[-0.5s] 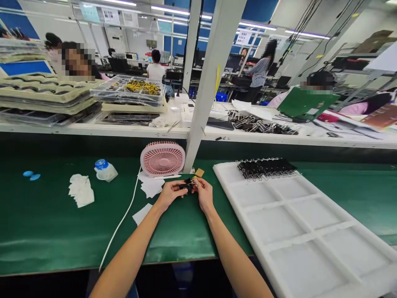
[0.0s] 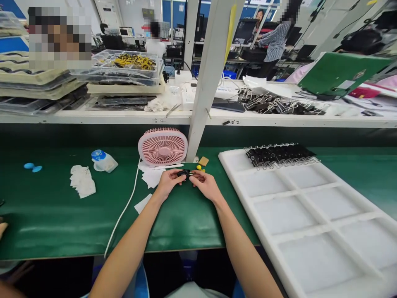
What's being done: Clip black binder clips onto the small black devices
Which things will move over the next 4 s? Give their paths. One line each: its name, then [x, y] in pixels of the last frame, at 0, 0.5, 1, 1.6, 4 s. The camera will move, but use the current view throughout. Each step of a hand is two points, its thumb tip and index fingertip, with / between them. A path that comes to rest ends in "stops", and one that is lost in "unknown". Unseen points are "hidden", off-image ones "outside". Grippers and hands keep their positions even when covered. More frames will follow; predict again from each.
left hand: [187, 177]/[185, 171] [185, 176]/[184, 171] [181, 172]/[178, 167] [185, 175]/[182, 170] [186, 177]/[184, 171]
right hand: [189, 177]/[190, 173] [191, 179]/[191, 177] [195, 175]/[192, 177] [194, 178]/[191, 176] [215, 185]/[199, 183]

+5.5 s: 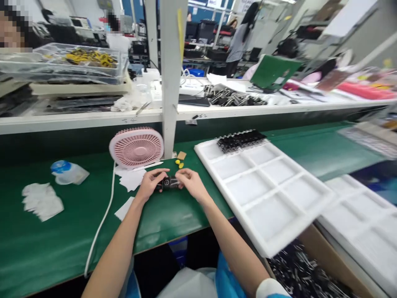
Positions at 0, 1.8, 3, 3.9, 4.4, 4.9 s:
black binder clip: hidden hidden [187, 192] [172, 171] stops
right hand: [176, 174]/[176, 176] outside [176, 180]/[177, 187] [175, 156]/[173, 167] [172, 157]/[172, 169] [172, 158]/[173, 170]

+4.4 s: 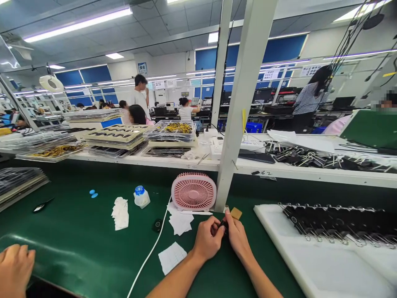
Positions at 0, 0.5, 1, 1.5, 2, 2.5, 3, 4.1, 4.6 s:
small black device: [158, 224] [158, 224] [158, 224] [158, 224] [158, 224] [158, 224] [158, 224] [156, 221] [201, 215]
left hand: [223, 227]/[221, 231] [224, 227]/[220, 232] [225, 226]/[221, 231] [226, 227]/[221, 231] [227, 226]/[221, 233] [229, 225]/[216, 234] [223, 225]/[219, 235] [161, 222]/[156, 217] [203, 219]/[197, 209]
right hand: [225, 210]/[223, 225] [225, 210]/[224, 227] [226, 209]/[223, 227] [226, 210]/[225, 227] [230, 208]/[227, 225] [232, 206]/[232, 227] [228, 207]/[231, 227] [228, 208]/[234, 228] [226, 208]/[225, 228]

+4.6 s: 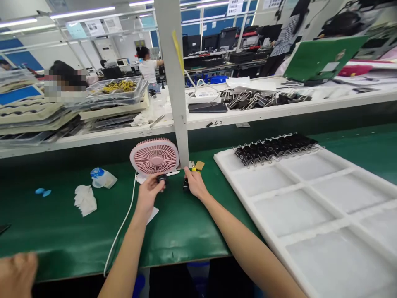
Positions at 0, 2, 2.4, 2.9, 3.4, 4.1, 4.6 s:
black binder clip: [186, 184] hidden hidden hidden hidden [165, 192] [166, 196]
small black device: [161, 179] hidden hidden hidden hidden [172, 191] [173, 197]
black binder clip: hidden hidden hidden outside [218, 192] [183, 193] [181, 198]
right hand: [185, 166]/[187, 182] outside unknown

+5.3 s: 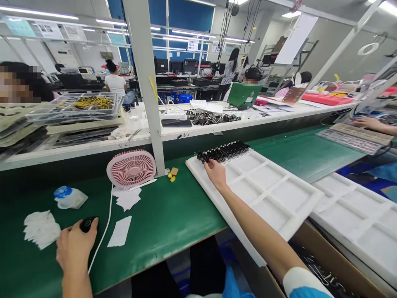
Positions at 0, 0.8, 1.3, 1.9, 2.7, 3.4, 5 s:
small black device: [88, 223] [139, 192] [167, 187] [169, 190] [163, 189] [161, 193] [160, 187]
black binder clip: hidden hidden hidden hidden [208, 193] [173, 196] [156, 196]
left hand: [97, 218]/[81, 219] [144, 194]/[136, 185] [170, 188]/[166, 181] [173, 191]/[168, 183] [165, 189]/[165, 184] [162, 192]/[162, 189] [164, 185]/[159, 181]
right hand: [207, 163]/[208, 161] [268, 161]/[274, 159] [302, 243]/[308, 245] [302, 239]/[311, 247] [217, 198]/[213, 204] [177, 191]/[175, 193] [318, 272]/[321, 276]

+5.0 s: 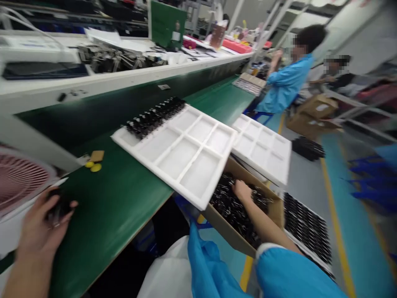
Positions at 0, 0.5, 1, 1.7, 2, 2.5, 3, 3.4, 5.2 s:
small black device: [58, 201] [70, 208] [71, 210] [71, 215] [74, 217] [75, 220] [129, 139] [117, 145] hidden
black binder clip: [58, 214] [77, 213] [80, 208] [59, 225] [62, 226] [59, 227] [123, 135] [111, 142] hidden
black binder clip: hidden hidden [145, 189] [94, 201] [96, 203] [89, 214] [133, 141] [121, 148] hidden
left hand: [69, 193]/[62, 188] [74, 206]/[79, 194] [75, 209]/[86, 192] [68, 217]/[79, 199] [76, 217]/[84, 202] [71, 216]/[82, 203] [42, 209]/[61, 195] [54, 208]/[66, 197] unknown

